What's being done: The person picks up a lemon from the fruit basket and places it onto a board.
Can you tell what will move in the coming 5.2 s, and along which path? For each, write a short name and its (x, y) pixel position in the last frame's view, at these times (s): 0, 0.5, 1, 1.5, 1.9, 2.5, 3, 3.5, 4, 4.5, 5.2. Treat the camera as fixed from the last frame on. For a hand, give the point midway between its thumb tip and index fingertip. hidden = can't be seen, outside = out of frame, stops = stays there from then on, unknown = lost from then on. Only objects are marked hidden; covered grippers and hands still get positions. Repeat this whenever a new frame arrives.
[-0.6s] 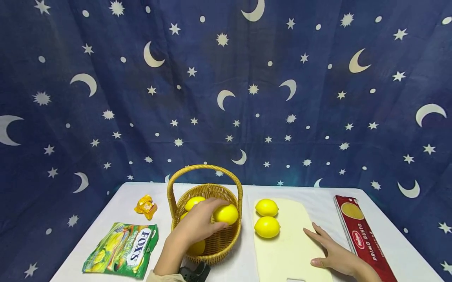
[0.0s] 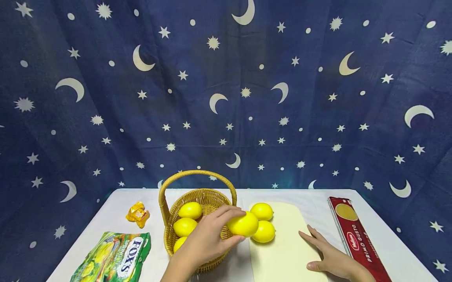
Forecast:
yellow lemon: (243, 224) (264, 252) (262, 256) (264, 257) (263, 255) stops
left hand: (247, 228) (268, 255) (265, 258) stops

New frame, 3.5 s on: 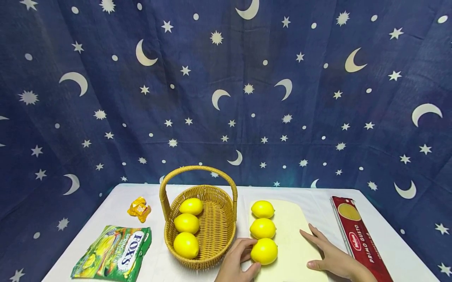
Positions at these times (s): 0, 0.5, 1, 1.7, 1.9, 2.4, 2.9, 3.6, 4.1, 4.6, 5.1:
yellow lemon: (186, 245) (186, 245) (186, 245) (186, 245) (186, 245) (186, 245) (186, 245) (189, 246) (199, 249) (204, 242) (208, 239)
left hand: (262, 255) (263, 255) (263, 255) (263, 255) (264, 254) (255, 246) (211, 239) (195, 248) (206, 251) (211, 241) (215, 240)

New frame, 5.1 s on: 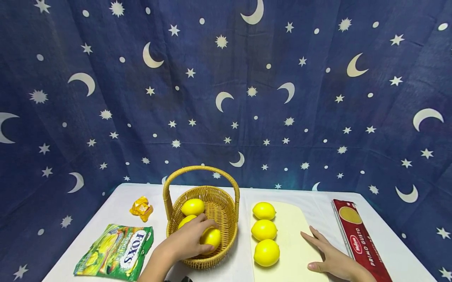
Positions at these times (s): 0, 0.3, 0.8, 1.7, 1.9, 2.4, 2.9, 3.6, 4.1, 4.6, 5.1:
left hand: (217, 240) (218, 237) (217, 233) (211, 244) (210, 246) (212, 243) (215, 241) (216, 244) (216, 243) (215, 241) (215, 239)

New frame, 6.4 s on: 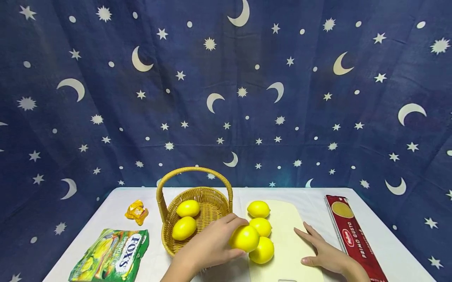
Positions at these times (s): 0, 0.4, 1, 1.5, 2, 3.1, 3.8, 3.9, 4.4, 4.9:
yellow lemon: (244, 239) (276, 236) (289, 235) (286, 238) (287, 244) (288, 249) stops
left hand: (249, 242) (280, 238) (294, 237) (291, 241) (293, 245) (292, 251) stops

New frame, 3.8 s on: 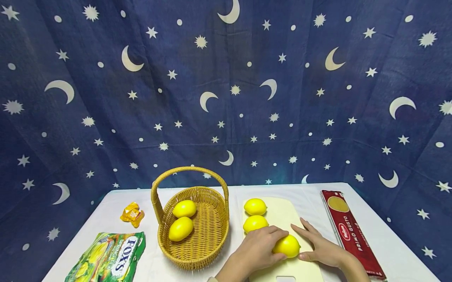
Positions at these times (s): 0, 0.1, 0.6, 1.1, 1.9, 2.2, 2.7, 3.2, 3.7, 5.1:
yellow lemon: (181, 229) (181, 229) (181, 229) (181, 229) (181, 229) (181, 229) (181, 229) (184, 226) (194, 226) (206, 224)
left hand: (290, 247) (289, 247) (289, 248) (289, 246) (269, 220) (243, 214) (199, 219) (191, 228) (198, 229) (212, 224)

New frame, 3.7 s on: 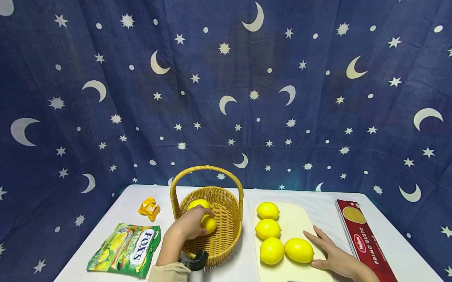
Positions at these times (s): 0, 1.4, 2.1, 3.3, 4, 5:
yellow lemon: (208, 224) (219, 223) (220, 223) (220, 220) (225, 219) (256, 236)
left hand: (211, 227) (225, 223) (222, 224) (222, 222) (227, 221) (257, 239)

